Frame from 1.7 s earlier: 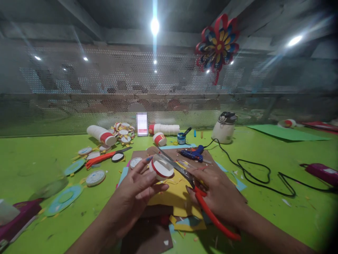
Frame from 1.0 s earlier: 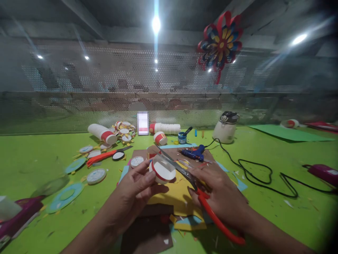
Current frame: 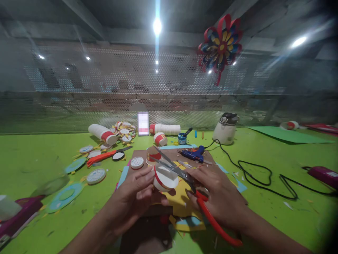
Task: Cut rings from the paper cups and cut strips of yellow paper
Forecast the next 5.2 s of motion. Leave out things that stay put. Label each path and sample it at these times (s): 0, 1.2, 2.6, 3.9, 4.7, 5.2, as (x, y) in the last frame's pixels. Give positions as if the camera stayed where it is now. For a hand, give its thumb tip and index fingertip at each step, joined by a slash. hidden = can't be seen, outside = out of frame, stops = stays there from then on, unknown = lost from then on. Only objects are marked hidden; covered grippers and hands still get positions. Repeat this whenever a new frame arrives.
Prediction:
paper cup base with red band: (165, 179) (163, 182) (165, 177) (163, 179) (160, 182) (161, 184)
left hand: (159, 173)/(169, 170) (153, 171)/(168, 182) (160, 177)/(169, 167) (153, 174)/(166, 174) (151, 170)/(168, 183) (152, 171)/(170, 186)
right hand: (192, 192)/(184, 175) (193, 196)/(186, 186) (191, 194)/(184, 174) (193, 194)/(185, 183) (191, 195)/(183, 179) (193, 196)/(183, 180)

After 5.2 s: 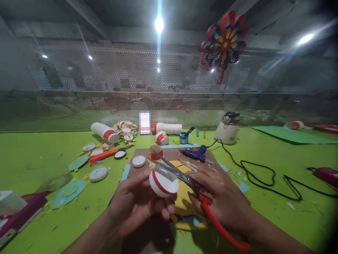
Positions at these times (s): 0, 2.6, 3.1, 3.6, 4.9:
red and yellow handled scissors: (196, 188) (195, 181) hidden hidden (213, 185)
paper cup base with red band: (164, 183) (160, 168) (155, 167) (154, 164) (127, 151)
left hand: (155, 170)/(172, 185) (166, 182)/(154, 151) (153, 165)/(157, 157) (148, 160)/(152, 153) (128, 150)/(128, 147)
right hand: (195, 195)/(185, 179) (198, 184)/(191, 180) unknown

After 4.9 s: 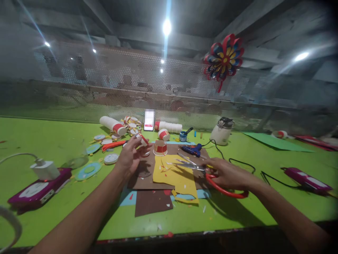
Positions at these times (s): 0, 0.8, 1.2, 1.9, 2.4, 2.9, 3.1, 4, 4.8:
red and yellow handled scissors: (205, 169) (210, 176) (212, 180) (212, 180) (212, 180) (212, 174) (213, 176) (207, 172) (207, 172)
paper cup base with red band: (142, 140) (143, 143) (148, 145) (156, 150) (145, 144) (160, 153) (162, 155) (173, 173) (174, 178)
bottomless red and white paper cup: (164, 135) (164, 135) (164, 135) (164, 135) (164, 135) (164, 135) (164, 135) (163, 134) (164, 126)
left hand: (143, 139)/(142, 137) (144, 140)/(144, 139) (152, 143)/(150, 140) (159, 149)/(157, 146) (144, 138)/(148, 140) (161, 149)/(163, 147) (163, 152)/(164, 148) (179, 174)/(178, 178) (179, 178)/(179, 182)
right hand: (208, 179)/(200, 168) (163, 155)/(161, 150) (180, 173)/(179, 167) unknown

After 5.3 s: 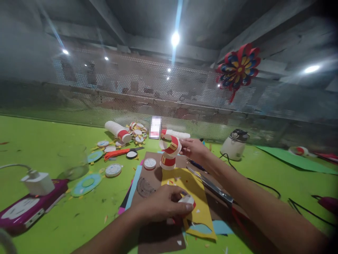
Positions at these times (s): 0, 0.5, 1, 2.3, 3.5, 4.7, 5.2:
red and yellow handled scissors: (229, 198) (229, 198) (229, 198) (229, 198) (229, 198) (229, 198) (234, 203)
paper cup base with red band: (186, 205) (186, 205) (186, 205) (186, 206) (187, 206) (178, 176) (174, 166)
bottomless red and white paper cup: (168, 162) (168, 162) hidden (176, 161) (179, 144) (202, 145) (202, 145)
bottomless red and white paper cup: (171, 145) hidden hidden (178, 151) (181, 140) (202, 143) (202, 143)
left hand: (194, 208)/(192, 210) (194, 209)/(190, 209) (194, 207)/(190, 210) (195, 211)/(191, 212) (195, 213)/(194, 210) (175, 169)/(180, 170) (170, 166)/(173, 156)

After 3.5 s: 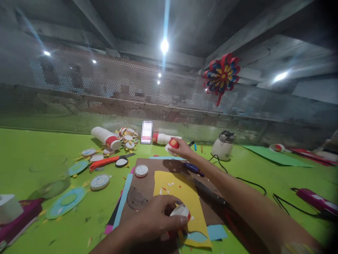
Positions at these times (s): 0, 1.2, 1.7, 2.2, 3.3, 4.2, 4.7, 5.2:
red and yellow handled scissors: (221, 202) (221, 202) (229, 207) hidden (209, 187) (210, 203) stops
paper cup base with red band: (180, 214) (170, 182) (166, 173) (163, 168) (162, 173) (164, 167) (158, 165) (158, 165)
bottomless red and white paper cup: (171, 148) (193, 148) stops
bottomless red and white paper cup: (173, 144) (193, 146) stops
left hand: (189, 222)/(188, 218) (166, 176)/(173, 176) (162, 173)/(164, 162) (163, 170)/(161, 159) (167, 179)/(164, 164) (162, 172)/(162, 156) (157, 167)/(155, 151) (158, 168)/(156, 151)
right hand: (170, 145)/(171, 140) (231, 192)/(225, 187) (231, 211)/(220, 198) unknown

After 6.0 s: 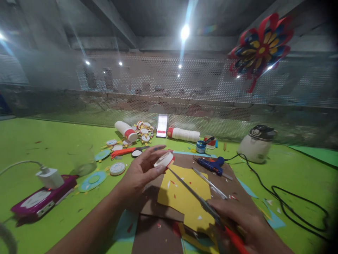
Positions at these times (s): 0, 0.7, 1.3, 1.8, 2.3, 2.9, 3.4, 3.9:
red and yellow handled scissors: (212, 212) (214, 215) (212, 214) (216, 214) (218, 215) (217, 216) (217, 217) (217, 219)
paper cup base with red band: (164, 162) (165, 162) (167, 163) (165, 165) (164, 164) (166, 167) (166, 167) (166, 170)
left hand: (165, 166)/(166, 148) (165, 167)/(166, 149) (166, 167)/(168, 152) (161, 173)/(166, 149) (161, 173)/(166, 149) (163, 175)/(169, 151) (164, 175)/(170, 151) (165, 180)/(173, 158)
right hand: (212, 227)/(200, 211) (214, 230)/(198, 213) (210, 227)/(197, 214) (225, 243)/(210, 218) (219, 233)/(203, 222) (224, 233)/(208, 213) unknown

